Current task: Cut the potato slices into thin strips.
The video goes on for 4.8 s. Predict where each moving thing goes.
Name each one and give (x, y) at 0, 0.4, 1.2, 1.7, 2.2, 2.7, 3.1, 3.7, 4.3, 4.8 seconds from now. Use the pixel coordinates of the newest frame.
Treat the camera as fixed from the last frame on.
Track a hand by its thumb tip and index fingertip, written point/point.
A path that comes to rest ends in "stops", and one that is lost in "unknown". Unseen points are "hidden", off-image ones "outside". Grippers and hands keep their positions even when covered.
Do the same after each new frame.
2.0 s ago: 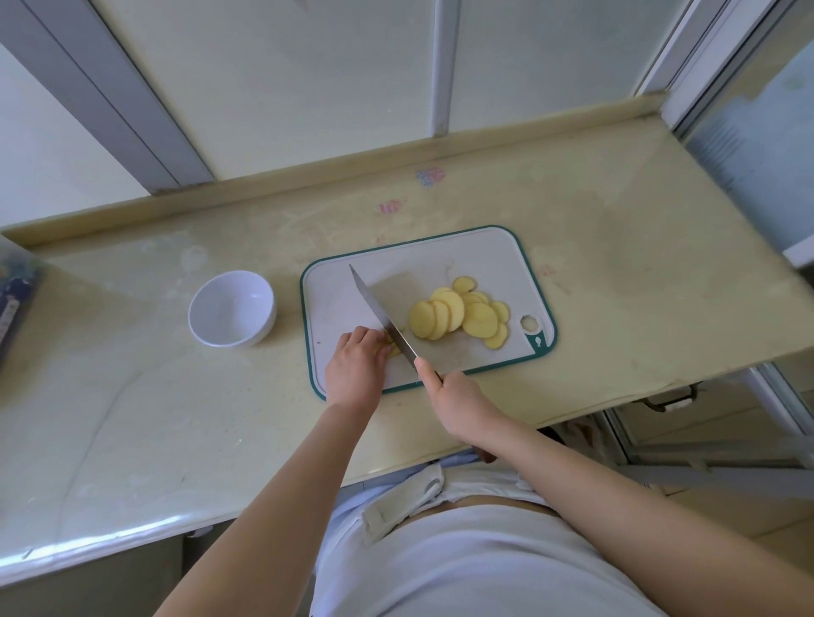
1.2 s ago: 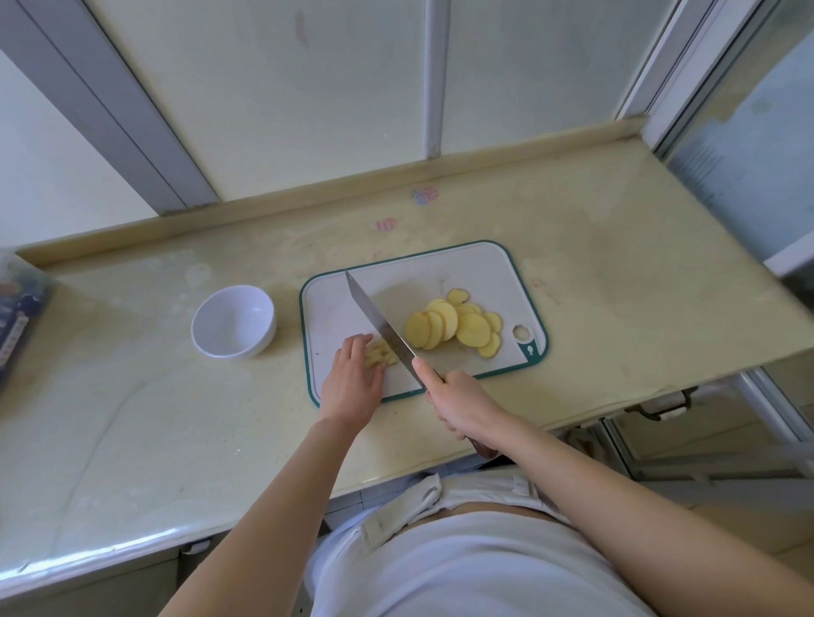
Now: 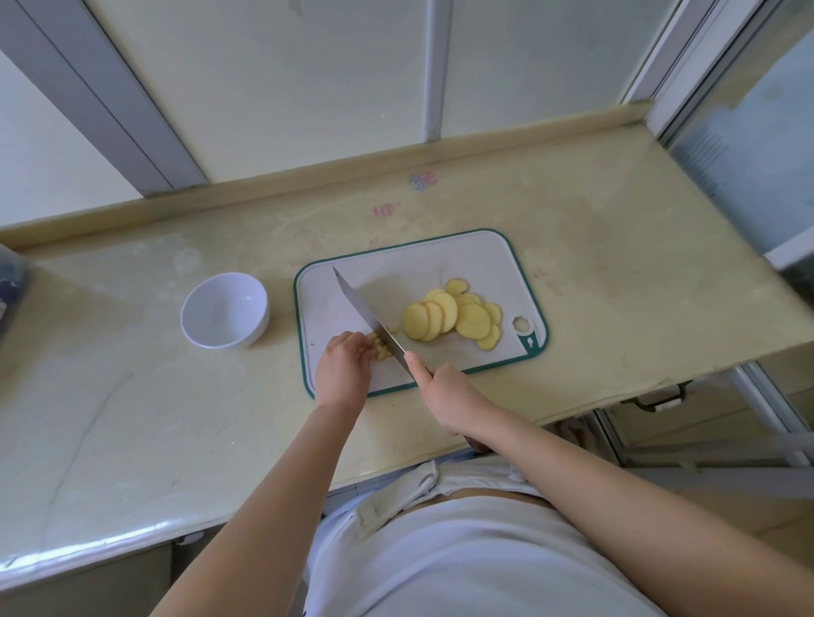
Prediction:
right hand: (406, 353)/(427, 396) (409, 351)/(438, 394) (404, 354)/(438, 389) (403, 355)/(432, 392) (405, 350)/(438, 386) (404, 350)/(441, 386) (404, 352)/(435, 388) (400, 356)/(423, 387) (403, 349)/(432, 384) (401, 359)/(433, 399)

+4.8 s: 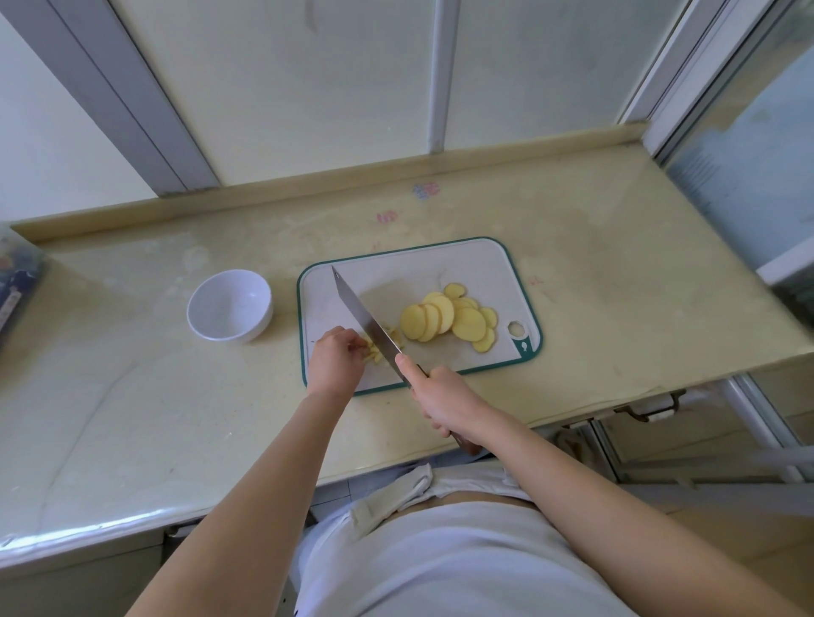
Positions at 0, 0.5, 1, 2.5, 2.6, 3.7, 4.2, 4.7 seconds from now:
right hand: (397, 355)/(427, 394) (395, 355)/(420, 398) (397, 355)/(421, 397) (394, 350)/(420, 392) (393, 349)/(420, 391) (393, 340)/(420, 376) (389, 352)/(420, 385) (386, 355)/(418, 389)

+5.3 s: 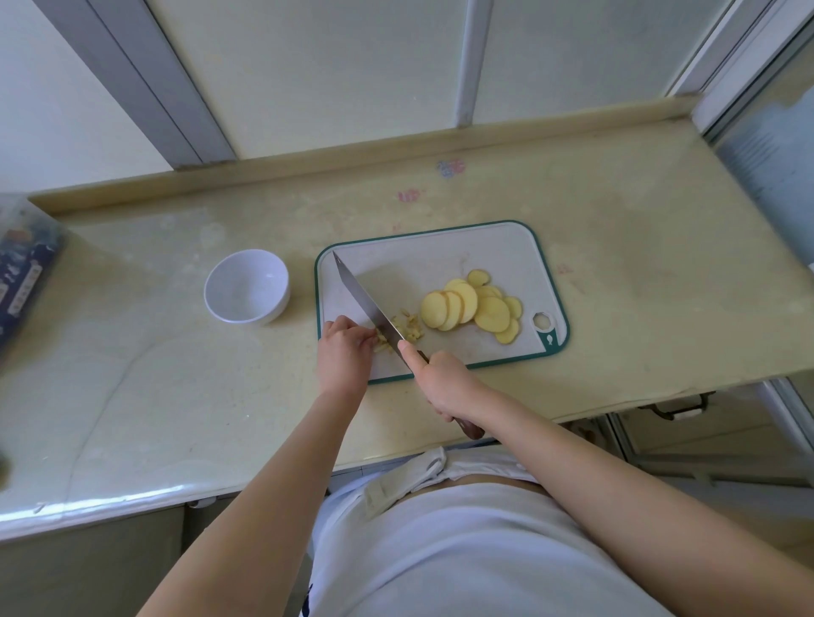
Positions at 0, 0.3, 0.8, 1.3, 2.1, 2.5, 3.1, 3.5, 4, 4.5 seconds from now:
right hand: (401, 340)/(428, 385) (399, 343)/(426, 383) (400, 324)/(427, 365) (402, 342)/(432, 376) (405, 344)/(437, 378) (403, 344)/(433, 380) (404, 338)/(433, 373) (404, 333)/(429, 372) (400, 344)/(432, 380) (398, 344)/(428, 385)

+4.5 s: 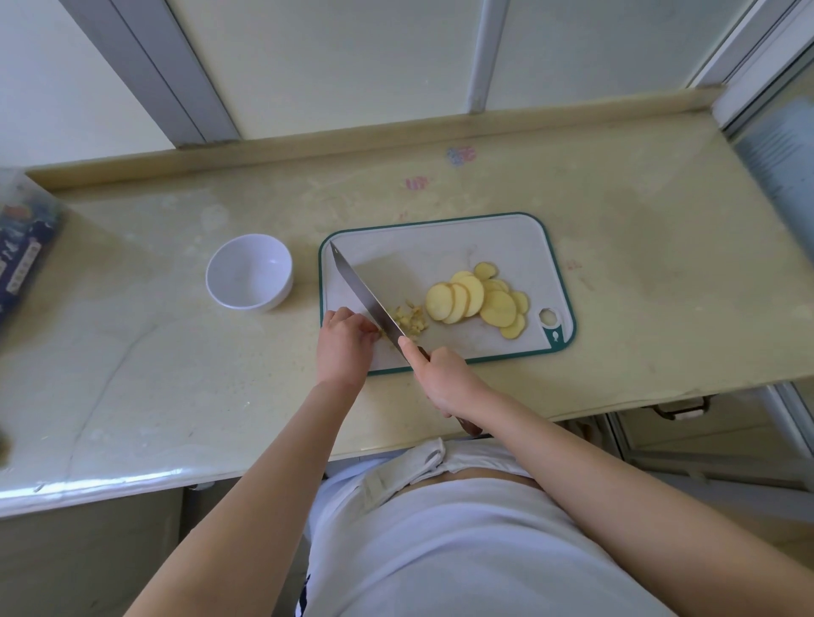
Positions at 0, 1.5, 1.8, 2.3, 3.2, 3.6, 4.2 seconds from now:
kitchen knife with wooden handle: (388, 326) (439, 301) (429, 339) (438, 356) (459, 359) (495, 324) (509, 299)
stack of round potato slices: (441, 302) (441, 302) (441, 302) (441, 302) (441, 302) (441, 302) (465, 295)
left hand: (368, 331)/(372, 329) (368, 280)/(378, 266) (399, 288)/(416, 276) (433, 341)/(446, 324) (418, 305)/(434, 286) (430, 300)/(438, 283) (483, 315)/(460, 286)
right hand: (402, 337)/(431, 379) (447, 308)/(462, 362) (432, 363)/(471, 364) (440, 383)/(478, 376) (464, 384)/(506, 386) (500, 348)/(527, 391) (512, 315)/(512, 361)

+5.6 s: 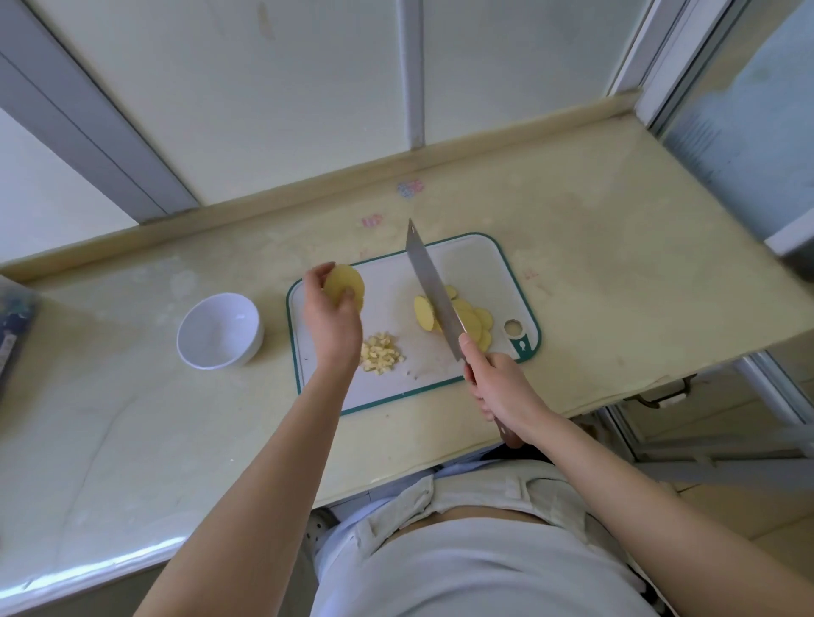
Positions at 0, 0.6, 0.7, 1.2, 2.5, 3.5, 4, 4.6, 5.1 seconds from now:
kitchen knife with wooden handle: (449, 322) (366, 373) (373, 365) (403, 335) (387, 340) (392, 345) (389, 342) stops
pile of chopped potato pieces: (379, 354) (372, 351) (379, 348) hidden (396, 329) stops
stack of round potato slices: (343, 288) (283, 320) (291, 326) (348, 340) (371, 353) stops
round potato slice: (425, 313) (399, 330) (400, 330) (415, 315) stops
left hand: (337, 295)/(326, 265) (286, 326)/(269, 302) (291, 331)/(276, 306) (347, 342)/(335, 324) (380, 369)/(351, 327) (374, 357)/(356, 336) (375, 358)/(360, 338) stops
right hand: (455, 336)/(471, 378) (378, 371)/(406, 407) (385, 363)/(411, 399) (413, 333)/(436, 369) (396, 353)/(424, 391) (402, 350)/(430, 388) (400, 346)/(428, 390) (401, 347)/(424, 391) (398, 340)/(423, 379)

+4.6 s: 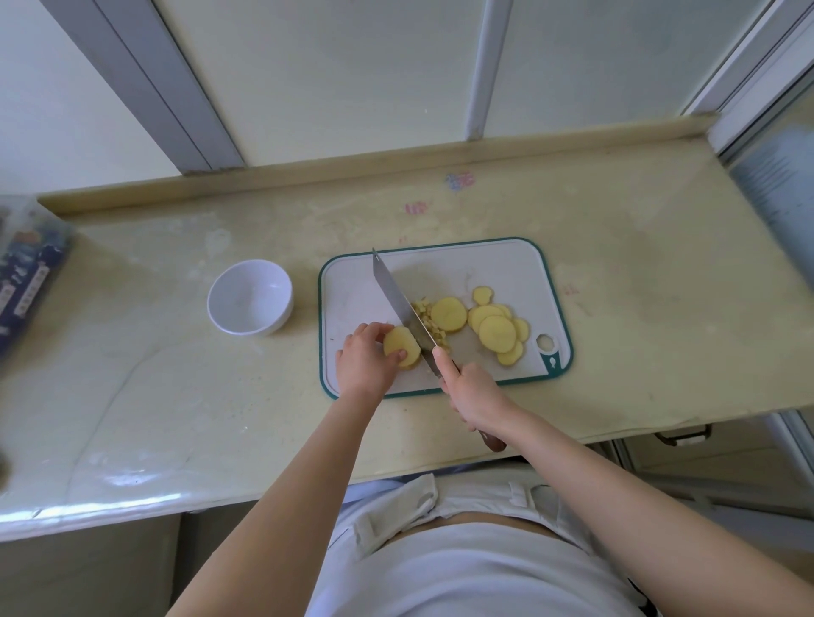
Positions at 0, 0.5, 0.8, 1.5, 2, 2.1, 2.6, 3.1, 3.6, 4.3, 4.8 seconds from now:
right hand: (433, 345)/(450, 393) (433, 337)/(452, 381) (438, 344)/(463, 386) (434, 353)/(458, 403) (429, 357)/(454, 400) (430, 358)/(455, 400) (431, 357)/(449, 398) (432, 349)/(455, 395) (429, 363)/(451, 403) (421, 357)/(441, 399) (425, 345)/(445, 389)

